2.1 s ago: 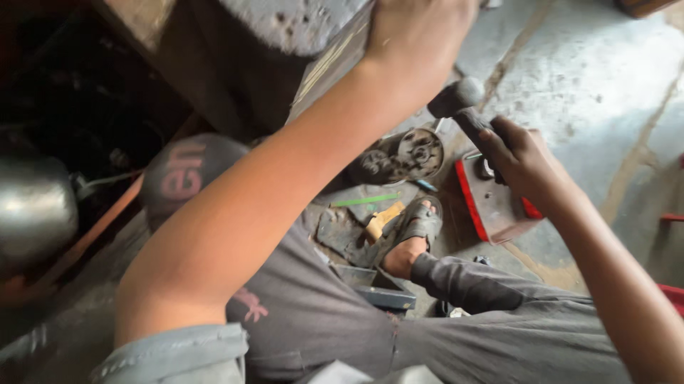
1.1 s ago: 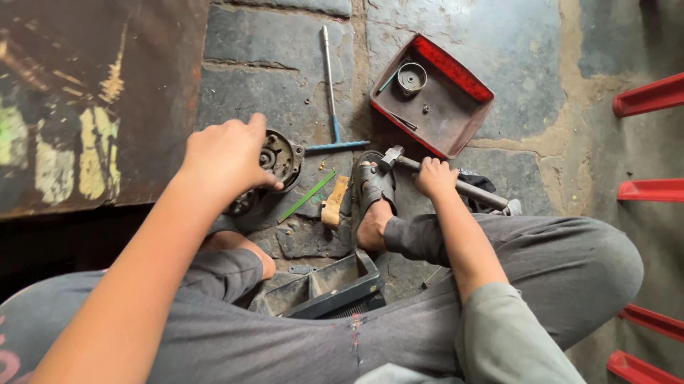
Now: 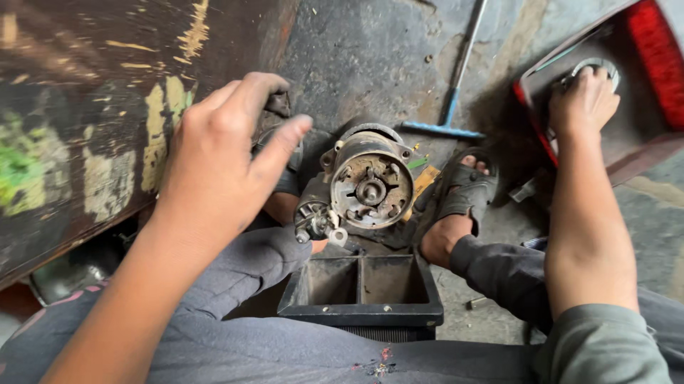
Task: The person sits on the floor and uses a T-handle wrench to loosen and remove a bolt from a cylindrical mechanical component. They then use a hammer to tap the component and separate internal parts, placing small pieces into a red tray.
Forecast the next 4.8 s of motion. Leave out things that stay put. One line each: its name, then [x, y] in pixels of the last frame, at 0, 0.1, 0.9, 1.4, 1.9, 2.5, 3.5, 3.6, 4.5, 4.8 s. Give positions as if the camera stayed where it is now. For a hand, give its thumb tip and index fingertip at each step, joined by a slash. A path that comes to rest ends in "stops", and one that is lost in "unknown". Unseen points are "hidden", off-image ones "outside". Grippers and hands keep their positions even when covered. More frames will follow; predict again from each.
grey metal end cover: [593, 75] [599, 70] [396, 178] [382, 170] [381, 184] [383, 173] [376, 188] stops
cylindrical starter motor body: [369, 187] [369, 187] [369, 187] [369, 187] [369, 187] [369, 187] [369, 187] [365, 188] [335, 203] [337, 209]
left hand: [300, 120]/[282, 91] [301, 122]/[290, 89] [386, 178]/[381, 130] [376, 156]/[383, 116] [375, 213]/[373, 131] [378, 209]/[388, 122] [368, 226]/[375, 118] [359, 224]/[358, 121] [339, 191]/[339, 145] [335, 204]/[338, 155]
right hand: [561, 79]/[582, 72] [586, 61]/[607, 61] [428, 127]/[427, 114] [424, 118]/[427, 119] [419, 140]/[418, 143] [426, 134]/[424, 136] [369, 213]/[379, 115] [368, 217]/[368, 121] [381, 213]/[371, 123] [385, 219]/[362, 129]

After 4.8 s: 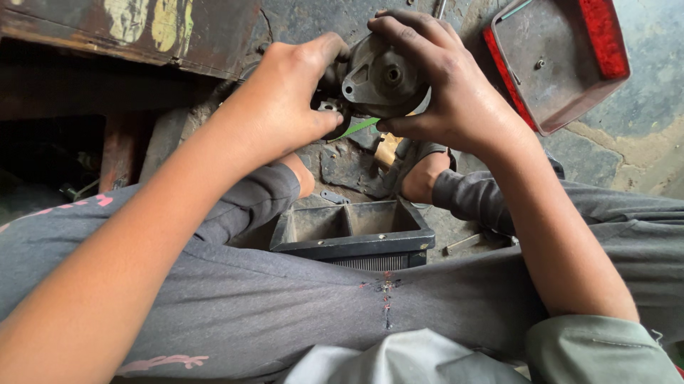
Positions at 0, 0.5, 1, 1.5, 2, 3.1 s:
grey metal end cover: [387, 75] [388, 75] [386, 79] [384, 79] [378, 95] [383, 87]
cylindrical starter motor body: [353, 98] [350, 100] [352, 108] [351, 104] [363, 49] [349, 112]
left hand: [340, 113]/[344, 57] [341, 113]/[340, 63] [347, 114]/[380, 30] [373, 94]/[376, 16] [360, 97]/[343, 58] [369, 89]/[366, 33]
right hand: [387, 131]/[375, 17] [367, 128]/[398, 14] [370, 129]/[391, 23] [366, 131]/[417, 37] [388, 146]/[404, 42] [393, 135]/[406, 31]

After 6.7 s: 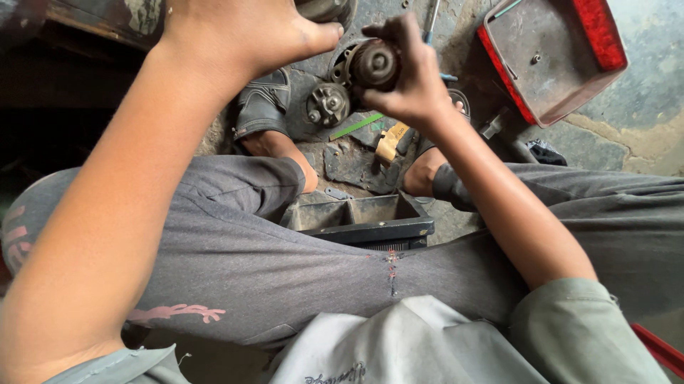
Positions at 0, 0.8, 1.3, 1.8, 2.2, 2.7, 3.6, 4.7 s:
grey metal end cover: hidden hidden outside [393, 19] [406, 3] outside [371, 54] [340, 90]
cylindrical starter motor body: [351, 73] [351, 73] [351, 73] [363, 76] [371, 79] [374, 63] [385, 83] [374, 52]
dark pinion gear assembly: [375, 64] [394, 40] [383, 59] hidden hidden hidden hidden hidden
right hand: [361, 85]/[385, 27] [364, 50]/[380, 36] [366, 84]/[375, 33] [380, 92]/[396, 41] [376, 98]/[410, 11] [357, 98]/[392, 7] [376, 105]/[392, 27] [353, 88]/[370, 49]

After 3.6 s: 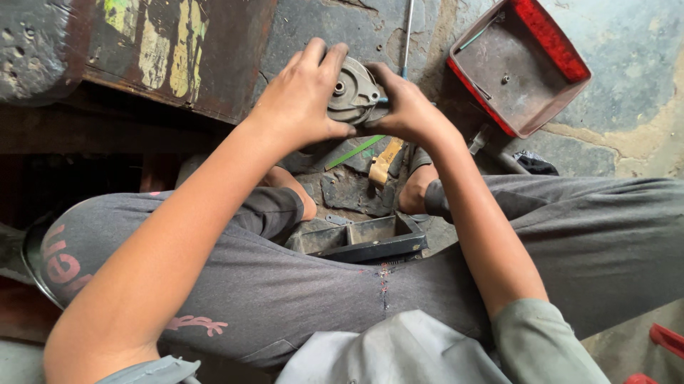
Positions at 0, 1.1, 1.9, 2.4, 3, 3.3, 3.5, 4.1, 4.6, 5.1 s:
grey metal end cover: [348, 90] [324, 122] [345, 120] [338, 132] [328, 133] [322, 154] [318, 147] [316, 126] [322, 109] [327, 69]
cylindrical starter motor body: [363, 112] [352, 88] [376, 91] [373, 96] [352, 94] [347, 119] [340, 115] [338, 108] [329, 76] [334, 115]
left hand: [345, 133]/[340, 47] [333, 145]/[323, 92] [351, 137]/[351, 87] [349, 148]/[340, 98] [334, 152]/[330, 104] [322, 172]/[330, 121] [319, 174]/[325, 116] [311, 157]/[319, 99] [313, 148]/[319, 71] [336, 106]/[320, 19]
right hand: [361, 133]/[367, 66] [340, 121]/[351, 87] [356, 122]/[367, 101] [355, 131]/[370, 103] [351, 135]/[361, 106] [350, 146]/[361, 101] [342, 147]/[362, 92] [317, 148]/[343, 117] [341, 146]/[354, 98] [365, 56]/[362, 47]

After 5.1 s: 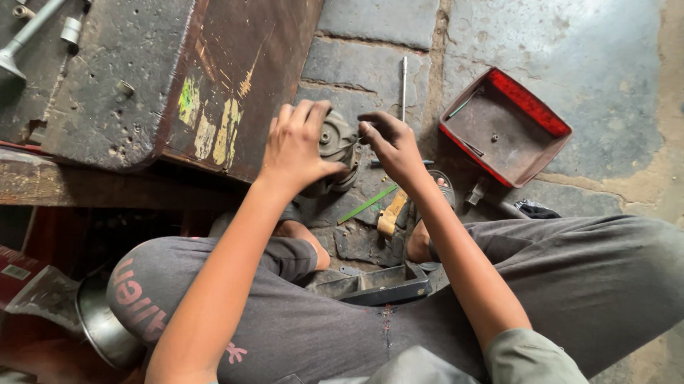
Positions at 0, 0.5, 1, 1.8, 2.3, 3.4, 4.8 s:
grey metal end cover: [332, 139] [301, 98] [337, 147] [345, 156] [345, 156] [348, 162] [351, 153]
cylindrical starter motor body: [340, 174] [332, 153] [338, 178] hidden hidden hidden [343, 171]
left hand: [342, 167]/[325, 104] [332, 125]/[287, 70] [343, 175]/[332, 118] [348, 183]/[338, 124] [348, 188]/[344, 124] [345, 195]/[348, 132] [350, 198]/[322, 114]
right hand: [364, 127]/[362, 121] [317, 202]/[306, 168] [362, 160]/[365, 129] [360, 167]/[352, 133] [359, 170]/[353, 132] [356, 179]/[369, 146] [380, 187]/[330, 133]

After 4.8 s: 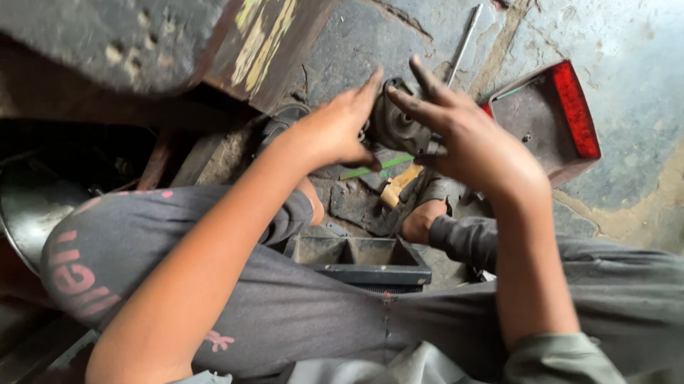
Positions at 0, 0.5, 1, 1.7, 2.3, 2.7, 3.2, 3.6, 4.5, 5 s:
grey metal end cover: [404, 119] [406, 112] [402, 111] [392, 117] [396, 114] [399, 116] [390, 123] [389, 123] [389, 134] [389, 134]
cylindrical starter motor body: [379, 133] [381, 135] [383, 137] [361, 129] [368, 130] [382, 131] stops
long dark bolt: [504, 138] [504, 138] [504, 138] [504, 138] [504, 138] [504, 138] [504, 138] [504, 138] [504, 138] [520, 143]
left hand: [377, 167]/[381, 52] [391, 166]/[410, 70] [373, 138]/[408, 81] [362, 139]/[357, 69] [387, 148]/[356, 90] [378, 168]/[371, 79] [373, 156]/[400, 101] [365, 161]/[399, 96] [422, 195]/[470, 77] [390, 132]/[394, 19]
right hand: [422, 170]/[393, 87] [400, 144]/[417, 83] [407, 153]/[430, 90] [389, 155]/[405, 86] [375, 148]/[418, 88] [454, 115]/[444, 110] [415, 145]/[419, 129] [424, 139]/[427, 133] [476, 146]/[502, 138] [494, 146]/[507, 149]

